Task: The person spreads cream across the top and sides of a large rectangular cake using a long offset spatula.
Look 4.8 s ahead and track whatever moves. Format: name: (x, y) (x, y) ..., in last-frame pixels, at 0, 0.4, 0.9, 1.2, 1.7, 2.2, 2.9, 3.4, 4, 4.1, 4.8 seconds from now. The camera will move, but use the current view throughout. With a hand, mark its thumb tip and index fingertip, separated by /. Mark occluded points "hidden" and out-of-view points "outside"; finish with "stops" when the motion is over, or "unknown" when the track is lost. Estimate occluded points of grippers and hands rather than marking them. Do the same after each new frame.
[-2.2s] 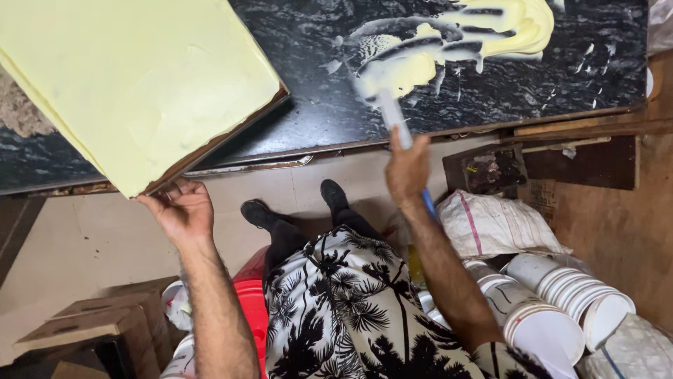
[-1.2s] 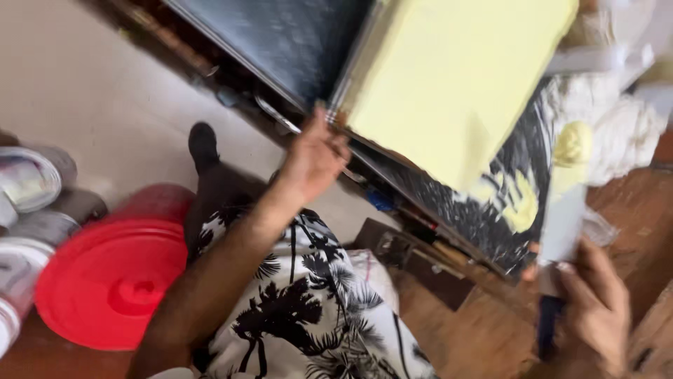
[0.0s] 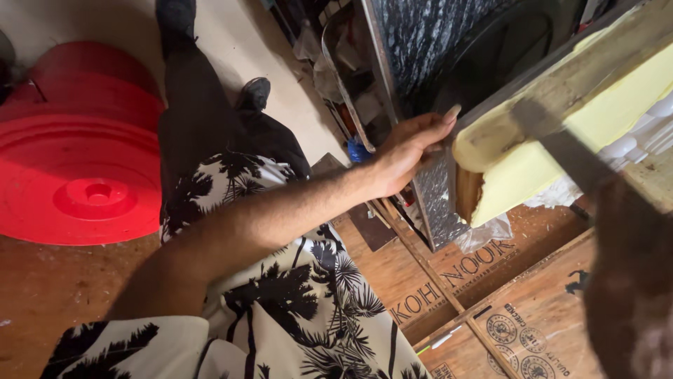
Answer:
rectangular yellow-frosted cake on board: (568, 111) (570, 127) (563, 136) (484, 19) outside outside (551, 26) (543, 14) outside outside (572, 85)
long blue-handled spatula: (576, 158) (537, 202) (492, 251) (496, 204) (460, 199) (458, 180) (464, 185) (403, 169) (435, 187) (423, 191) (624, 217)
left hand: (449, 123)/(451, 135) (473, 95)/(476, 109) (455, 33)/(464, 40) outside outside (423, 65)/outside (432, 91)/(403, 13) (404, 162)/(393, 108) (359, 77)/(362, 66) (350, 67)/(365, 82) (417, 101)/(417, 111)
right hand: (591, 231)/(571, 189) (588, 266)/(577, 227) (518, 291)/(516, 263) (464, 239)/(492, 218) (440, 210)/(455, 203) (436, 190)/(454, 187) (441, 194)/(439, 196) (389, 189)/(388, 182) (429, 207)/(440, 197) (416, 212)/(425, 201) (611, 257)/(622, 224)

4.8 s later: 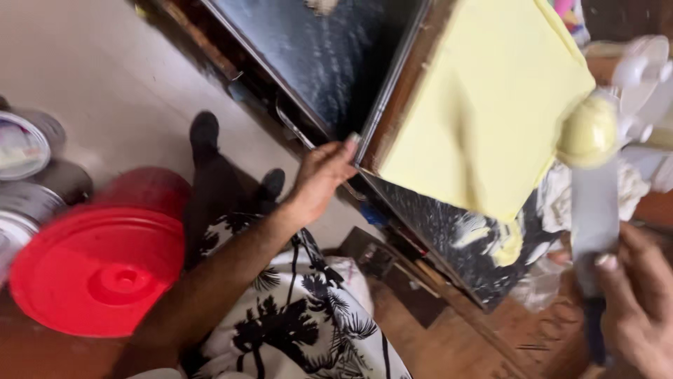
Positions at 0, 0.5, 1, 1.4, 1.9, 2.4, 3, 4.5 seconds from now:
rectangular yellow-frosted cake on board: (478, 100) (468, 75) (470, 74) (467, 71) (472, 58) (471, 71) (489, 110) outside
long blue-handled spatula: (594, 216) (487, 16) (485, 40) (452, 140) (471, 79) (436, 168) hidden (484, 191)
left hand: (345, 142)/(355, 152) (369, 145)/(375, 152) (372, 146)/(377, 154) (369, 143)/(380, 152) (374, 142)/(382, 151) (381, 130)/(389, 138) (385, 109)/(396, 113) (256, 98)/(267, 97)
right hand: (597, 265)/(596, 225) (512, 133)/(482, 103) (506, 157)/(469, 125) (512, 164)/(470, 130) (511, 180)/(463, 143) (506, 209)/(460, 172) (519, 280)/(521, 251) (468, 201)/(476, 193)

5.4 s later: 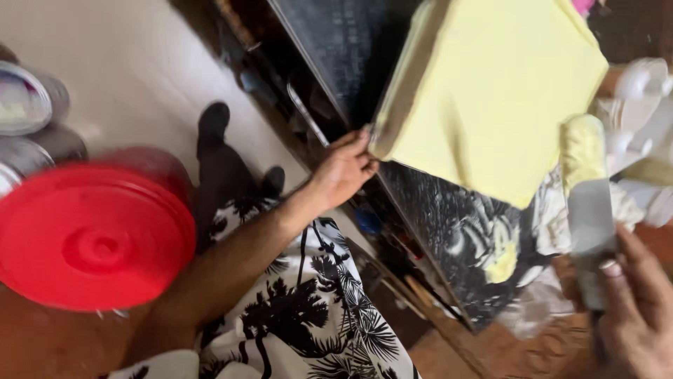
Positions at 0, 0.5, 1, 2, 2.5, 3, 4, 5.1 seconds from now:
rectangular yellow-frosted cake on board: (494, 89) (515, 81) (518, 86) (516, 114) (492, 91) (460, 59) (517, 70) (497, 59)
long blue-handled spatula: (590, 216) (495, 65) (491, 80) (459, 154) (486, 223) (471, 217) (456, 211) (443, 210)
left hand: (364, 132)/(374, 130) (385, 127)/(395, 134) (386, 117)/(403, 131) (377, 78)/(423, 102) unknown
right hand: (604, 268)/(611, 223) (546, 110)/(515, 83) (550, 137)/(497, 104) (508, 199)/(482, 166) (529, 262)/(503, 234) unknown

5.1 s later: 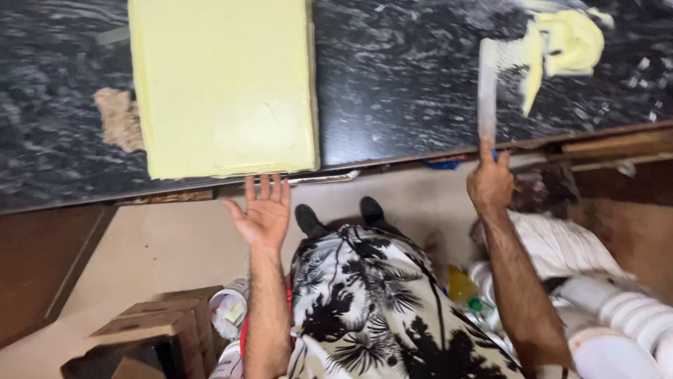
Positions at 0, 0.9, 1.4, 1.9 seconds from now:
rectangular yellow-frosted cake on board: (226, 79) (257, 68) stops
long blue-handled spatula: (487, 105) (402, 111) (420, 35) (468, 122)
left hand: (221, 200)/(253, 173) (229, 224)/(251, 205) (234, 246)/(253, 230) (246, 225)/(247, 215)
right hand: (483, 163)/(489, 138) (432, 151)/(439, 133) (442, 87)/(451, 65) (487, 186)/(491, 169)

